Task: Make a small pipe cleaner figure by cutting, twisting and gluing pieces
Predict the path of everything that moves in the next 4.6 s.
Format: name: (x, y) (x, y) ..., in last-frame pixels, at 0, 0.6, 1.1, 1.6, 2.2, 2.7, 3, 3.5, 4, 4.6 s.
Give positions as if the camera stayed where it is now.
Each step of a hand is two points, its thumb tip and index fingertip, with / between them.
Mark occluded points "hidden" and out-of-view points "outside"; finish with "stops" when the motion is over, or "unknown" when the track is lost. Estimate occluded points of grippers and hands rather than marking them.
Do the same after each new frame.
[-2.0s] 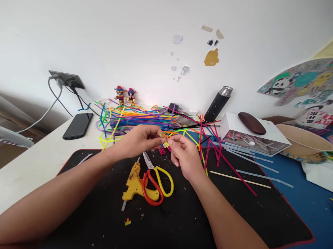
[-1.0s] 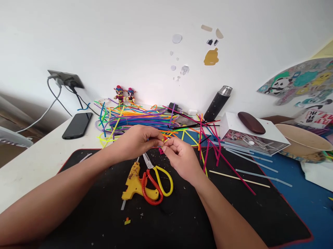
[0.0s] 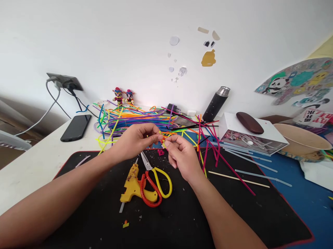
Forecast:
left hand: (163, 136)/(158, 141) (160, 142)/(157, 146) (163, 141)/(157, 146) (165, 142)/(158, 146) (166, 147)/(159, 152) (166, 153)/(162, 156) (163, 139)/(158, 145) (166, 139)/(156, 144) (165, 140)/(158, 144) (165, 141)/(157, 146)
right hand: (165, 140)/(167, 144) (160, 147)/(163, 151) (161, 143)/(164, 147) (161, 143)/(163, 149) (165, 139)/(167, 143) (167, 137)/(170, 144) (167, 137)/(170, 143) (161, 141)/(164, 147) (160, 144)/(164, 152) (157, 145)/(162, 151)

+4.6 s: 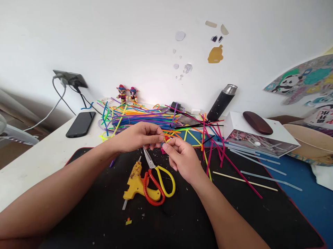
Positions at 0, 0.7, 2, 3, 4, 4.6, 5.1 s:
left hand: (169, 139)/(161, 144) (165, 135)/(159, 142) (165, 142)/(164, 141) (163, 142)/(165, 143) (163, 142)/(164, 144) (162, 143)/(161, 145) (163, 140)/(159, 142)

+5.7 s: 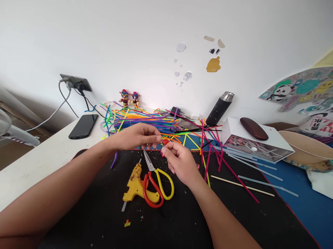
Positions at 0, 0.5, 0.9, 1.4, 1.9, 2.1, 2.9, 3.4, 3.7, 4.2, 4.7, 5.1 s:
short thin pipe cleaner piece: (162, 144) (162, 146) (162, 146) (165, 140) (163, 140) (163, 140) (162, 145) (161, 147) (162, 147) (156, 131) (157, 130) (155, 128)
left hand: (164, 139)/(158, 146) (163, 145)/(158, 149) (165, 146)/(159, 149) (163, 138)/(158, 144) (163, 138)/(157, 144) (164, 138)/(158, 144) (164, 145)/(158, 147) (159, 148)/(156, 150) (158, 147)/(156, 148) (158, 132)/(151, 133) (159, 132)/(152, 134) (159, 129)/(152, 131)
right hand: (160, 148)/(165, 154) (161, 148)/(164, 153) (160, 147)/(165, 153) (168, 142)/(171, 149) (165, 144)/(169, 150) (165, 144)/(169, 150) (162, 147)/(166, 153) (162, 147)/(165, 153) (164, 145)/(167, 151) (149, 178)/(156, 173) (154, 182)/(155, 176) (149, 187)/(154, 177)

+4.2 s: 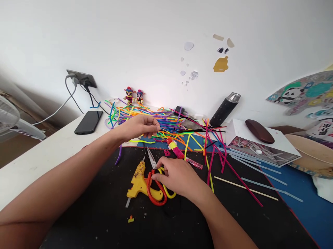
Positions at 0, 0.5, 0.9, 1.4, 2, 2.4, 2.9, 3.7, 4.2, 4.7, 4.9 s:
scissors with red and yellow handles: (157, 175) (157, 176) (156, 177) (160, 169) (153, 175) (151, 175) (167, 151) (174, 149) (172, 150) (175, 154) (171, 157)
short thin pipe cleaner piece: (161, 129) (162, 129) (160, 127) (160, 126) (159, 122) (160, 125) (156, 115) (159, 117) (162, 120) (163, 118) (159, 115)
left hand: (163, 131)/(156, 132) (164, 131)/(157, 132) (165, 128)/(157, 130) (164, 128)/(157, 129) (161, 123)/(154, 127) (163, 125)/(155, 129) (157, 115)/(151, 120) (161, 117)/(153, 124) (165, 120)/(159, 125) (162, 119)/(158, 123) (159, 114)/(154, 120)
right hand: (153, 177)/(159, 171) (157, 180)/(158, 174) (152, 185)/(157, 175) (158, 172)/(162, 170) (149, 176)/(155, 171) (147, 183)/(153, 176) (161, 152)/(166, 152) (175, 148)/(172, 148) (174, 145)/(169, 149) (180, 142)/(163, 147) (179, 146)/(158, 150)

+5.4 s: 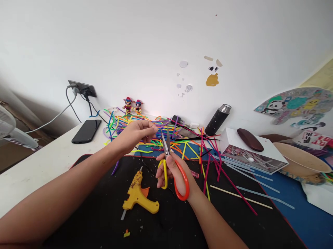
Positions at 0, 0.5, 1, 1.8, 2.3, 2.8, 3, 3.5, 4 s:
scissors with red and yellow handles: (170, 165) (170, 165) (170, 166) (170, 166) (170, 166) (168, 168) stops
short thin pipe cleaner piece: (159, 129) (163, 140) (162, 141) (162, 143) (161, 144) (160, 147) (160, 148) (160, 148) (157, 141)
left hand: (160, 130)/(154, 135) (164, 140)/(158, 143) (165, 143)/(158, 146) (164, 145)/(158, 147) (163, 146)/(157, 148) (158, 148)/(156, 151) (158, 149)/(155, 152) (158, 150)/(155, 153) (158, 143)/(153, 144)
right hand: (168, 154)/(159, 161) (164, 155)/(158, 162) (161, 157)/(158, 164) (160, 158)/(160, 167) (159, 159)/(162, 168) (156, 164)/(160, 169) (157, 164)/(159, 169) (154, 166)/(158, 171) (156, 161)/(157, 169)

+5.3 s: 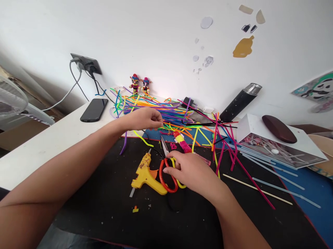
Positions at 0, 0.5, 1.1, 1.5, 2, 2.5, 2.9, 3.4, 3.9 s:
short thin pipe cleaner piece: (163, 124) (171, 144) (169, 144) (168, 142) (166, 141) (163, 139) (161, 137) (172, 138) (174, 136)
left hand: (160, 127)/(157, 129) (168, 144)/(167, 146) (166, 143)/(164, 144) (166, 142)/(164, 144) (159, 139)/(159, 139) (159, 142)/(159, 141) (157, 137)/(156, 138) (167, 134)/(165, 137) (170, 132)/(169, 134)
right hand: (163, 169)/(165, 161) (163, 160)/(164, 161) (171, 147)/(170, 152) (170, 147)/(170, 152) (173, 142)/(174, 149) (170, 144)/(171, 151) (170, 144)/(170, 151) (175, 142)/(175, 146) (178, 139)/(178, 146)

